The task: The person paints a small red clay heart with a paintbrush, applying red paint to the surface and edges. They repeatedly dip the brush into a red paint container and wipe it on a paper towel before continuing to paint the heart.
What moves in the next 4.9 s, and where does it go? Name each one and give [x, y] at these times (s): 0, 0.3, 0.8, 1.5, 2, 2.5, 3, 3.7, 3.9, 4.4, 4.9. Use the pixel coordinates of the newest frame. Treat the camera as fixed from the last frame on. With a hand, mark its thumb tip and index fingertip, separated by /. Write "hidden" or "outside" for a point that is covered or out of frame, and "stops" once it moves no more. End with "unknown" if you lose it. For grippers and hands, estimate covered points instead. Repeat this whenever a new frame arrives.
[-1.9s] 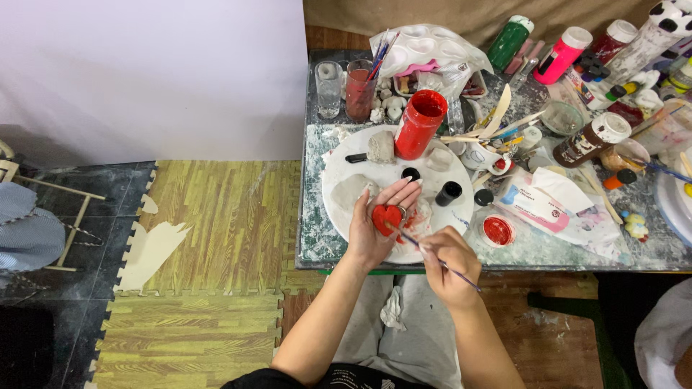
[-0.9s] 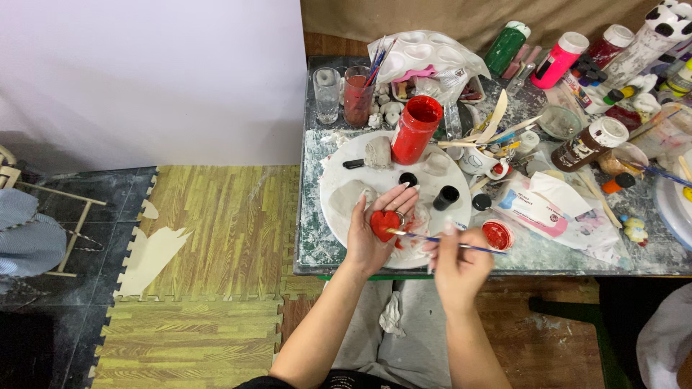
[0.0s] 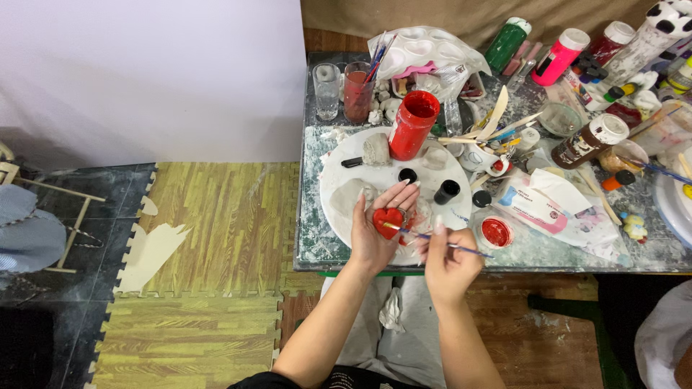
thin blue paintbrush: [436, 240] [478, 248] [451, 245] [451, 270] [439, 261] [440, 275] [448, 251] [459, 239] [425, 254] [426, 263] [442, 246]
right hand: [441, 227]/[443, 240] [486, 233]/[482, 245] [448, 232]/[452, 244] [446, 253]/[449, 262] [437, 251]/[443, 261] [437, 256]/[441, 269] [449, 237]/[447, 249] [453, 227]/[456, 238] [417, 245]/[426, 253] [415, 248]/[427, 257] [447, 232]/[445, 244]

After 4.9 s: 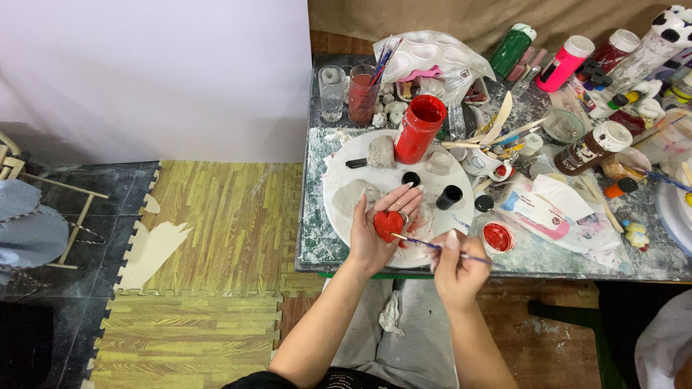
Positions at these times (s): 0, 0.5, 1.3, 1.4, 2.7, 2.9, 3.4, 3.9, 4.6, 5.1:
thin blue paintbrush: [443, 250] [457, 238] [450, 242] [459, 244] [452, 269] [449, 263] [451, 257] [458, 265] [446, 268] [426, 253]
right hand: [449, 236]/[447, 248] [452, 227]/[449, 238] [455, 232]/[453, 242] [457, 231]/[455, 241] [448, 247]/[448, 259] [444, 245]/[446, 256] [452, 244]/[454, 255] [452, 243]/[452, 253] [439, 247]/[438, 257] [422, 244]/[423, 248]

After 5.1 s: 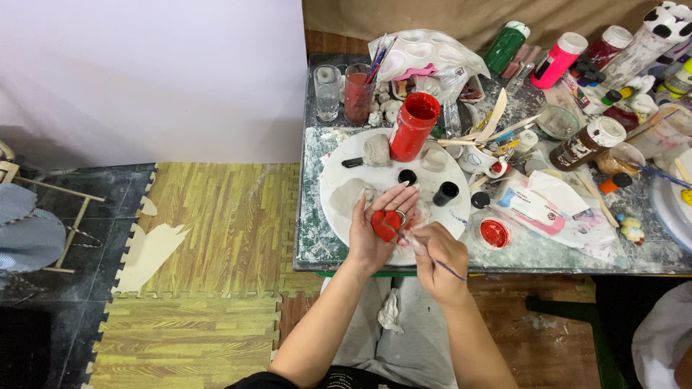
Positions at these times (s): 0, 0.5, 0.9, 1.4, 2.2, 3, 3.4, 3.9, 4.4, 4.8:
thin blue paintbrush: [424, 251] [451, 264] [448, 259] [454, 258] [448, 261] [450, 260] [451, 265] [455, 261] [455, 259] [452, 266]
right hand: [420, 241]/[421, 245] [442, 246]/[437, 251] [444, 242]/[440, 252] [455, 240]/[441, 247] [448, 249]/[440, 252] [453, 247]/[437, 252] stops

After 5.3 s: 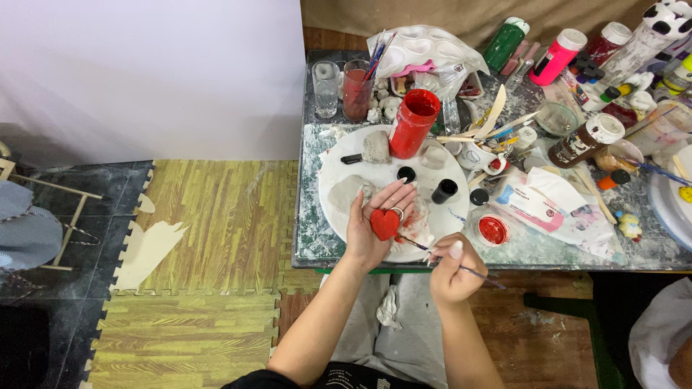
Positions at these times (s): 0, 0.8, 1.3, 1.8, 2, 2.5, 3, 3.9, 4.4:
thin blue paintbrush: [450, 261] [433, 254] [425, 255] [455, 236] [452, 236] [442, 234] [494, 248] [471, 247] [472, 248]
right hand: [453, 240]/[436, 246] [430, 236]/[424, 241] [421, 238]/[418, 247] [456, 218]/[442, 235] [446, 217]/[439, 236] [437, 215]/[433, 231] [517, 232]/[489, 245] [481, 230]/[461, 245] [502, 234]/[481, 245]

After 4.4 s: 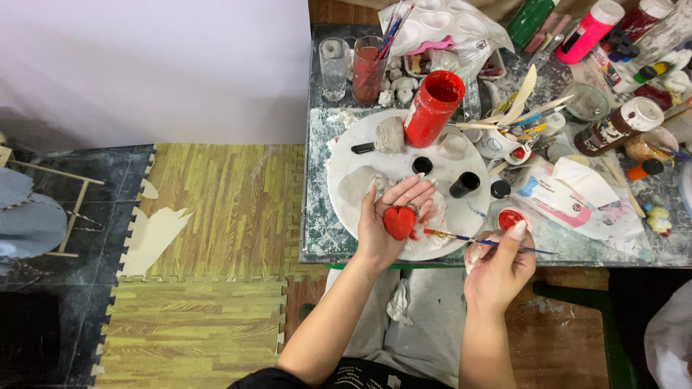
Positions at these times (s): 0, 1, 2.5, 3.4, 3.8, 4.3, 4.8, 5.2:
thin blue paintbrush: [488, 242] [483, 246] [449, 249] [483, 252] [471, 242] [474, 236] [475, 236] [569, 167]
left hand: [372, 184]/[418, 178] [369, 185]/[413, 179] [369, 181]/[416, 173] [370, 186]/[417, 179] [370, 183]/[414, 176] [370, 183]/[416, 175] [369, 181]/[414, 174] [370, 182]/[404, 162]
right hand: [521, 228]/[497, 239] [515, 234]/[492, 243] [456, 237]/[452, 247] [497, 242]/[485, 251] [477, 231]/[469, 241] [470, 224]/[462, 233] [484, 228]/[474, 240] [575, 167]/[567, 164]

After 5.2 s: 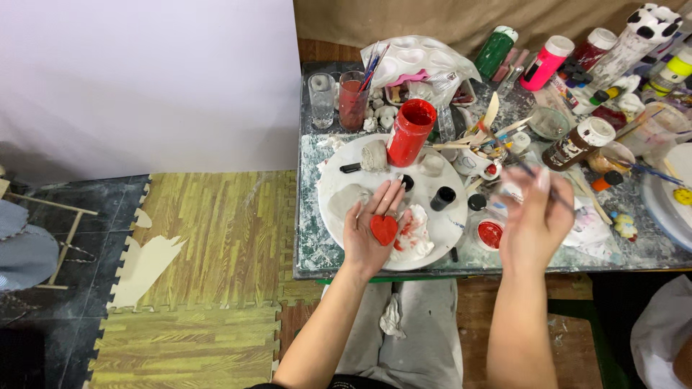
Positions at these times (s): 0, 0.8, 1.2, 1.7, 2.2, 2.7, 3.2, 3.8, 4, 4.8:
red clay heart keychain: [384, 229] [359, 221] [360, 221] [362, 222] [369, 224] [377, 232] stops
thin blue paintbrush: [537, 180] [473, 93] [472, 96] [483, 93] [551, 135] [452, 257] [444, 256] [442, 255] [442, 252] [449, 257]
left hand: [359, 201]/[390, 182] [336, 188]/[374, 178] [336, 189]/[374, 179] [338, 188]/[376, 179] [344, 191]/[381, 182] [349, 198]/[387, 187] stops
right hand: [543, 180]/[536, 177] [463, 93]/[474, 92] [465, 98]/[471, 95] [478, 96]/[485, 89] [553, 130]/[552, 143] [459, 254]/[459, 253] [447, 253]/[449, 257] [446, 251]/[447, 254] [444, 249]/[448, 253] [448, 253]/[454, 254]

